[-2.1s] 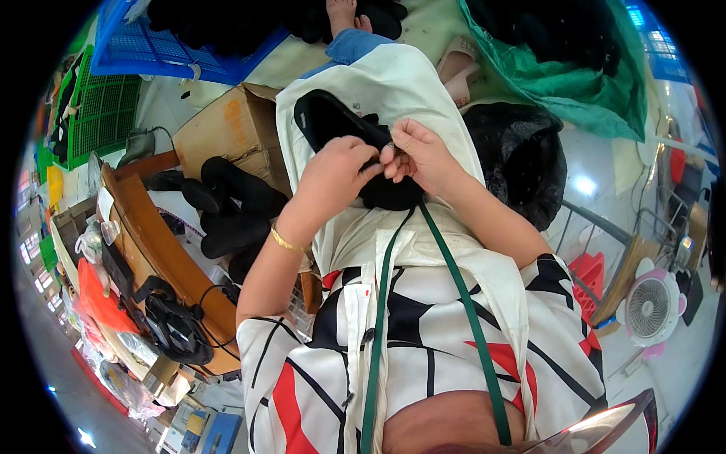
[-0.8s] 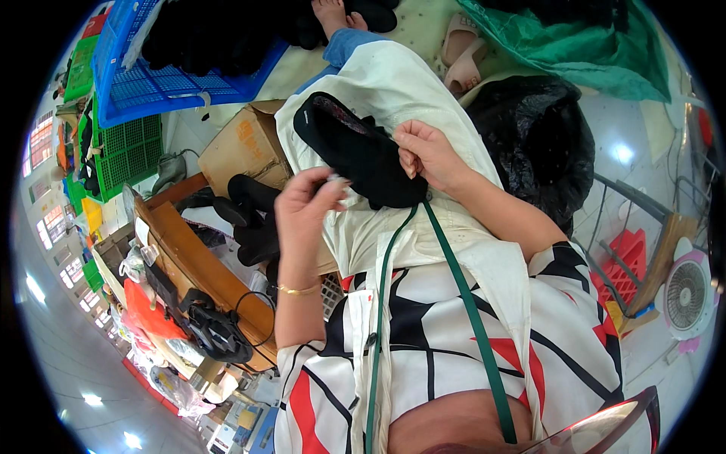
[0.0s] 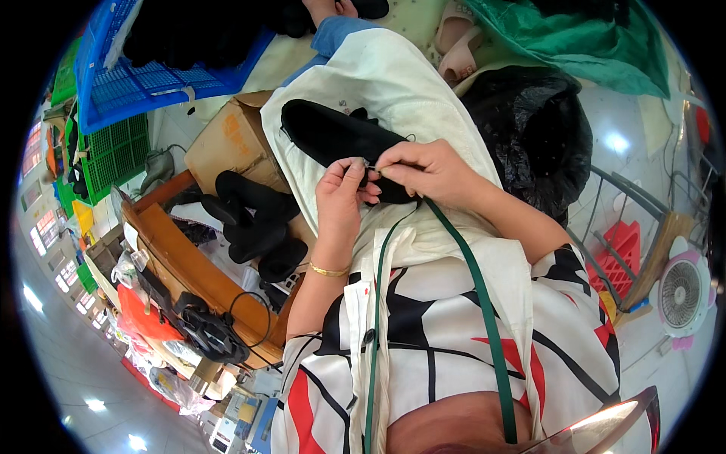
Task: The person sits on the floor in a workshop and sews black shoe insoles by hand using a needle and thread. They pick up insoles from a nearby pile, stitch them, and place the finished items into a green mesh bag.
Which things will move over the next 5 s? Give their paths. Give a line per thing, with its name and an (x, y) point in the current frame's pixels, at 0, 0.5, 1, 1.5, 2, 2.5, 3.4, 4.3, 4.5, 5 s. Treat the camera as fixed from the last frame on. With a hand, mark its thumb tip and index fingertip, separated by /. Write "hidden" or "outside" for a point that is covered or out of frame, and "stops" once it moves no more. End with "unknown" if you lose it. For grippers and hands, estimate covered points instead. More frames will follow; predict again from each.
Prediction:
black cloth shoe: (346, 143) (346, 143) (346, 143) (346, 144) (348, 139) (348, 136) (352, 142) (344, 153) (347, 155) (347, 159)
sewing needle with thread: (373, 169) (373, 167) (373, 166) (383, 169) hidden hidden (369, 157) hidden hidden (390, 180)
black bow with rhinestone: (366, 166) (365, 166) (364, 165) (376, 173) hidden hidden hidden hidden hidden (361, 211)
left hand: (357, 160)/(364, 163) (353, 163)/(360, 167) (352, 163)/(360, 167) (369, 173)/(367, 168) (381, 170)/(378, 166) (382, 169)/(379, 164) (382, 169)/(381, 168) (361, 188)/(359, 182) (363, 194)/(361, 186) (357, 217)/(354, 206)
right hand: (391, 169)/(384, 168) (392, 173)/(386, 168) (392, 172)/(386, 167) (393, 171)/(393, 173) (396, 166)/(393, 169) (400, 166)/(388, 158) (395, 144)/(374, 129) (360, 179)/(363, 176) (343, 177)/(354, 176) (405, 143)/(404, 152)

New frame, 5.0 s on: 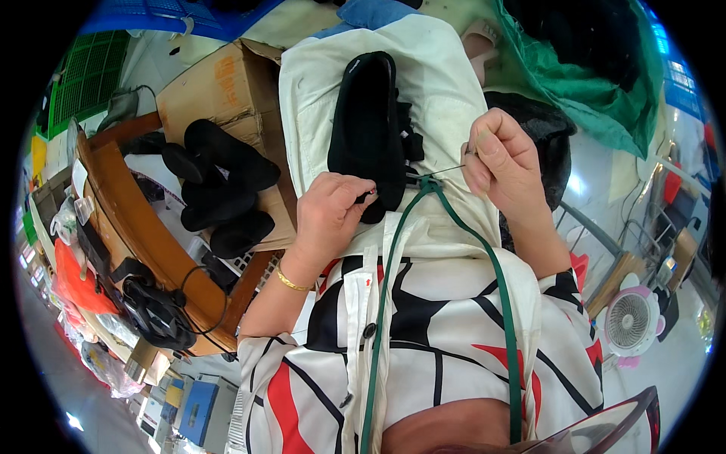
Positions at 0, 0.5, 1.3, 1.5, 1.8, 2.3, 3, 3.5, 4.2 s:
sewing needle with thread: (451, 168) (407, 157) (377, 176) (374, 177) (359, 180) (363, 162) (369, 132) (376, 183) (372, 184)
right hand: (483, 137)/(474, 146) (423, 159)/(415, 159) (397, 180)/(390, 175) (389, 177)/(385, 171) (375, 178)/(376, 165) (352, 167)/(359, 162) (384, 137)/(383, 142) (393, 188)/(390, 183) (391, 189)/(390, 182)

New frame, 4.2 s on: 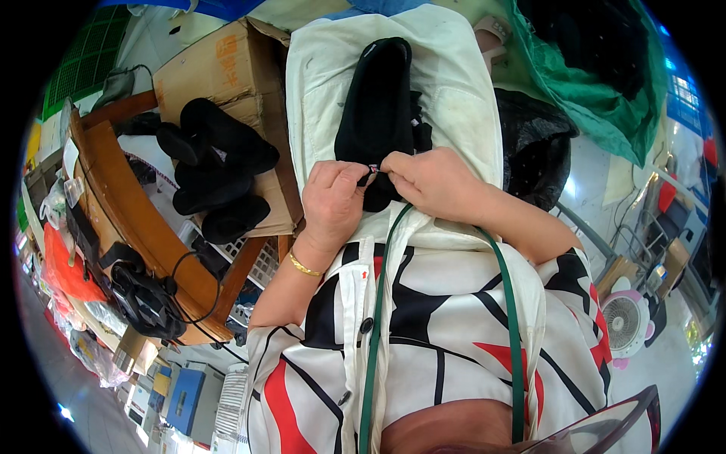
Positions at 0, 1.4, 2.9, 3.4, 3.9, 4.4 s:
sewing needle with thread: (379, 171) (378, 172) hidden (363, 95) (385, 127) (398, 149)
right hand: (398, 178)/(397, 171) (397, 177)/(389, 171) (333, 144)/(342, 141) (373, 96)/(372, 109) (397, 165)/(394, 154) (408, 183)/(408, 175)

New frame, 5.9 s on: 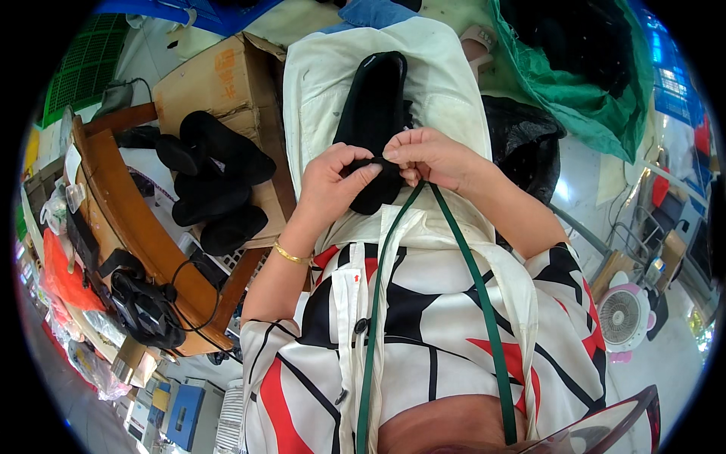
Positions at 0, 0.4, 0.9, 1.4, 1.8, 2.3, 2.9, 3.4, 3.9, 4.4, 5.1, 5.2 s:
black cloth shoe: (372, 127) (372, 125) (372, 126) (369, 126) (369, 127) (367, 129) (367, 131) (371, 109) (369, 133) (325, 108) (358, 131) (357, 128)
sewing needle with thread: (381, 158) (379, 156) (379, 159) (378, 133) (378, 115) (372, 102) (371, 104) (396, 104) (422, 104) (475, 202) (428, 111) (421, 110)
black bow with rhinestone: (375, 165) (375, 163) (373, 168) (375, 166) (376, 164) (375, 168) (374, 177) (371, 172) (368, 168) (327, 159) (329, 86) (330, 84)
left hand: (374, 169)/(370, 160) (376, 170)/(369, 160) (372, 179)/(363, 176) (370, 190)/(369, 172) (356, 175)/(364, 157) (359, 179)/(366, 163) (356, 184)/(363, 172) (360, 175)/(364, 166) (357, 183)/(331, 190) (280, 151)/(256, 143) (304, 63)/(284, 81) (322, 79)/(297, 93)
right hand: (388, 155)/(391, 159) (386, 155)/(389, 159) (390, 166)/(391, 168) (386, 157)/(389, 158) (391, 123)/(393, 137) (397, 101)/(407, 121) (384, 110)/(390, 124) (368, 157)/(381, 157) (450, 80)/(454, 98) (520, 195)/(511, 196) (449, 117)/(453, 127) (437, 111)/(443, 120)

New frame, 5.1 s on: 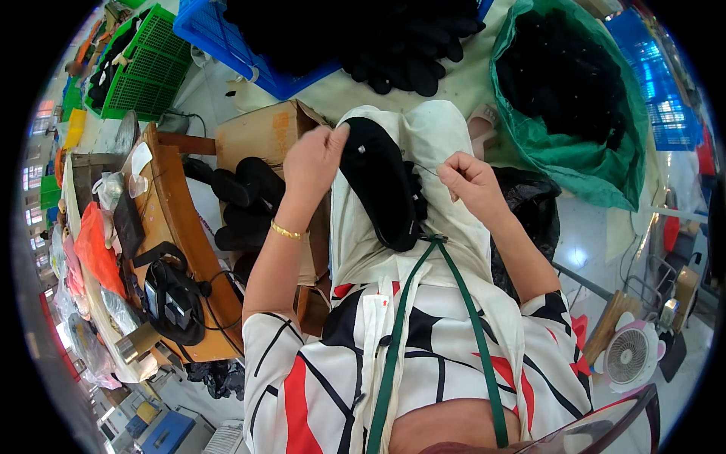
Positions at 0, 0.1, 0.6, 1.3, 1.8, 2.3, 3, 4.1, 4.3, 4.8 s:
black cloth shoe: (380, 184) (379, 182) (378, 173) (377, 176) (380, 174) (388, 168) (374, 168) stops
sewing needle with thread: (427, 168) (422, 169) (405, 156) (382, 141) (388, 154) hidden hidden (360, 150) stops
black bow with rhinestone: (362, 150) (362, 149) (350, 149) hidden hidden hidden (348, 156) stops
left hand: (346, 131)/(331, 143) (357, 144)/(339, 153) (360, 147)/(352, 152) (362, 140)/(353, 152) (380, 146)/(363, 140) (368, 136)/(360, 147) (348, 142)/(343, 153) (347, 144)/(346, 148) stops
right hand: (441, 171)/(445, 180) (433, 168)/(438, 175) (419, 136)/(424, 127) (396, 149)/(389, 155) (405, 144)/(396, 147) (372, 193)/(369, 193) (393, 192)/(390, 190) (371, 156)/(370, 156) (367, 156)/(370, 154) (379, 156)/(375, 151)

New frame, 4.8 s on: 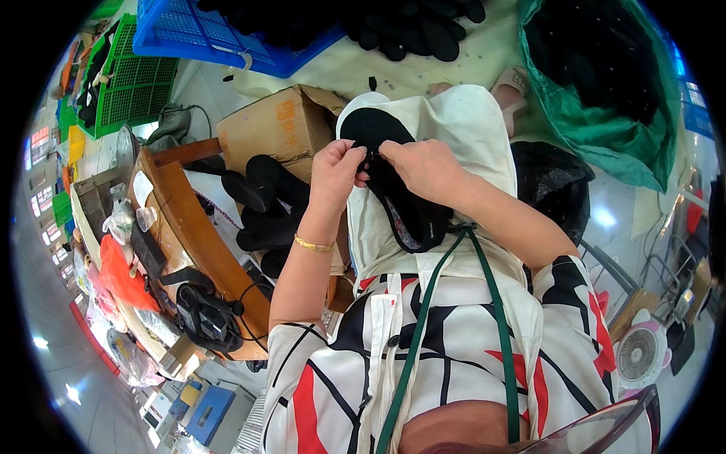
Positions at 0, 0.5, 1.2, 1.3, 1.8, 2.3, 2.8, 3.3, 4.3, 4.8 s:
black cloth shoe: (395, 184) (392, 184) (396, 187) (397, 185) (402, 187) (401, 179) (402, 178) (405, 176) (408, 192) (405, 217)
sewing needle with thread: (375, 152) (375, 153) hidden hidden hidden (463, 81) (432, 114) (419, 113) hidden hidden
black bow with rhinestone: (369, 161) (367, 160) hidden hidden hidden hidden hidden (378, 149) hidden hidden
left hand: (363, 146)/(364, 153) (364, 145)/(367, 152) (368, 146)/(372, 150) (368, 144)/(373, 149) (361, 135)/(369, 152) (367, 134)/(361, 153) (368, 162)/(360, 148) (387, 159)/(373, 131) (400, 142)/(388, 133) (423, 185)/(414, 171)
right hand: (400, 162)/(395, 156) (390, 160)/(391, 156) (380, 144)/(389, 139) (383, 143)/(390, 139) (369, 115)/(377, 112) (473, 57)/(470, 65) (448, 112)/(453, 108) (419, 104)/(417, 105) (409, 150)/(405, 170) (438, 186)/(434, 202)

